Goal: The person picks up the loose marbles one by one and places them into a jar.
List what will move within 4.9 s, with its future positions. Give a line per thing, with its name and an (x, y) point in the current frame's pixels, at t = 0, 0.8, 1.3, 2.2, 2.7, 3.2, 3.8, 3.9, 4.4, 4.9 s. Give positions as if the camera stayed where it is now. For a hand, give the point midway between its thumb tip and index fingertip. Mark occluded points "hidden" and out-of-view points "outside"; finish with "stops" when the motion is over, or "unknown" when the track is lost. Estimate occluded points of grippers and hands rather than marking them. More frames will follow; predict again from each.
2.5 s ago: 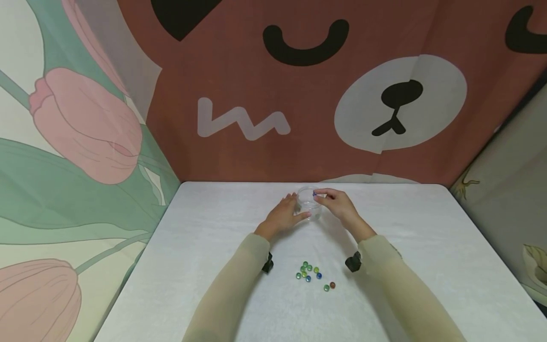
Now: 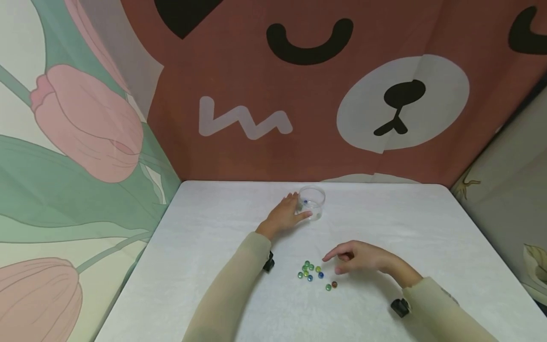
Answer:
red marble: (334, 284) (334, 284) (334, 284) (334, 284) (334, 284) (334, 283) (330, 275) (330, 274) (328, 265) (328, 247)
right hand: (333, 266) (336, 281) (335, 283) (334, 285) (333, 286) (335, 287) (333, 279) (333, 277) (331, 267) (330, 249)

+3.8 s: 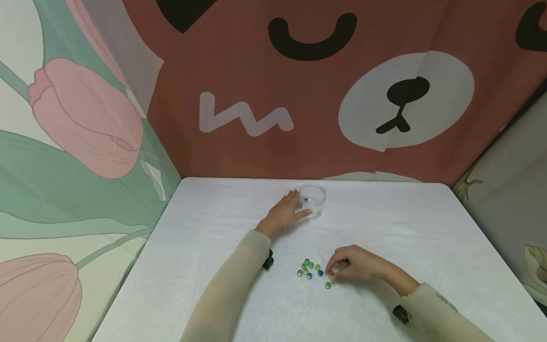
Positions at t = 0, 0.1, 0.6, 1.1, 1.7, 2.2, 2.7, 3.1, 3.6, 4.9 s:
red marble: (330, 274) (330, 273) (328, 263) (329, 245) (329, 231) (327, 219) (325, 209) (324, 202) (321, 196) hidden
right hand: (333, 277) (333, 276) (331, 266) (330, 247) (330, 231) (328, 221) (327, 210) (325, 202) (322, 195) (323, 194)

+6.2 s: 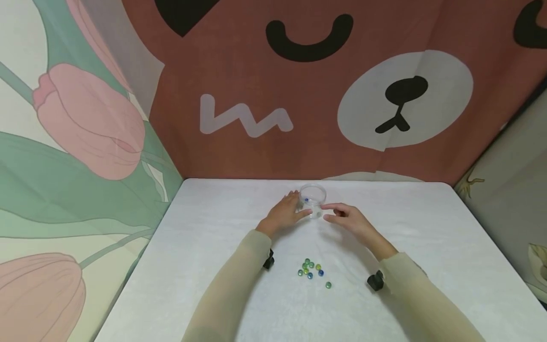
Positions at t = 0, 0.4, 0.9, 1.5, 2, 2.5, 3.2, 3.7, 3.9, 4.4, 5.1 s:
green marble: (328, 285) (328, 285) (328, 285) (328, 285) (328, 285) (328, 285) (328, 285) (328, 285) (327, 283) (326, 274) (325, 244)
right hand: (326, 213) (324, 230) (325, 251) (330, 276) (328, 283) (329, 286) (331, 287) (330, 286) (330, 285) (328, 275) (328, 246)

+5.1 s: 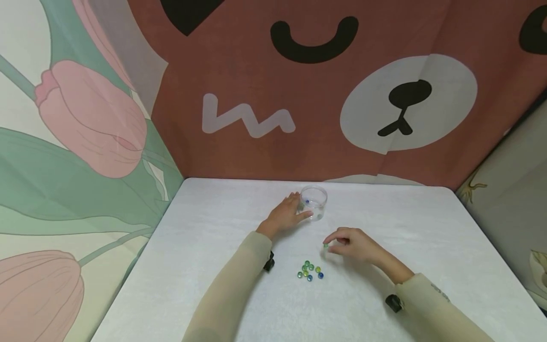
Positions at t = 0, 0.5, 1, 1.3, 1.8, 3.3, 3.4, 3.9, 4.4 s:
green marble: (326, 246) (328, 229) (327, 215) (327, 206) (324, 197) hidden hidden hidden hidden
right hand: (329, 248) (330, 231) (329, 217) (329, 206) (327, 197) (322, 196) (323, 196) (323, 203) (321, 215)

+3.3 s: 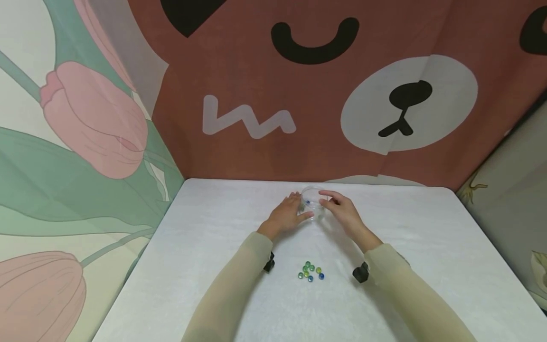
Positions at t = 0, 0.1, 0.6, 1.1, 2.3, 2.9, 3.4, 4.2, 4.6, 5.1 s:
right hand: (322, 196) (323, 197) (323, 203) (322, 216) (323, 245) (322, 263) (325, 279) (322, 279) (322, 279) (323, 272)

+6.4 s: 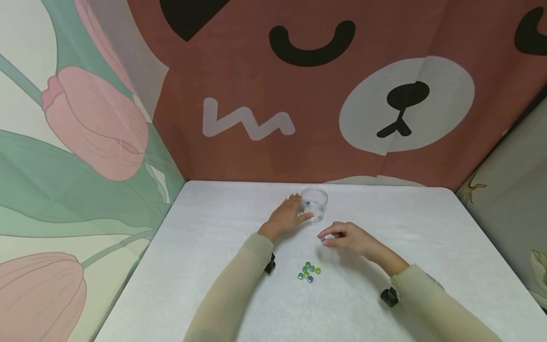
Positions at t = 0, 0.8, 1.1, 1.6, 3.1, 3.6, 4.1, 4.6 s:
blue marble: (323, 239) (321, 206) (323, 196) (322, 194) (320, 204) stops
right hand: (324, 240) (322, 205) (324, 195) (324, 192) (323, 195) (322, 229) (320, 255) (318, 267)

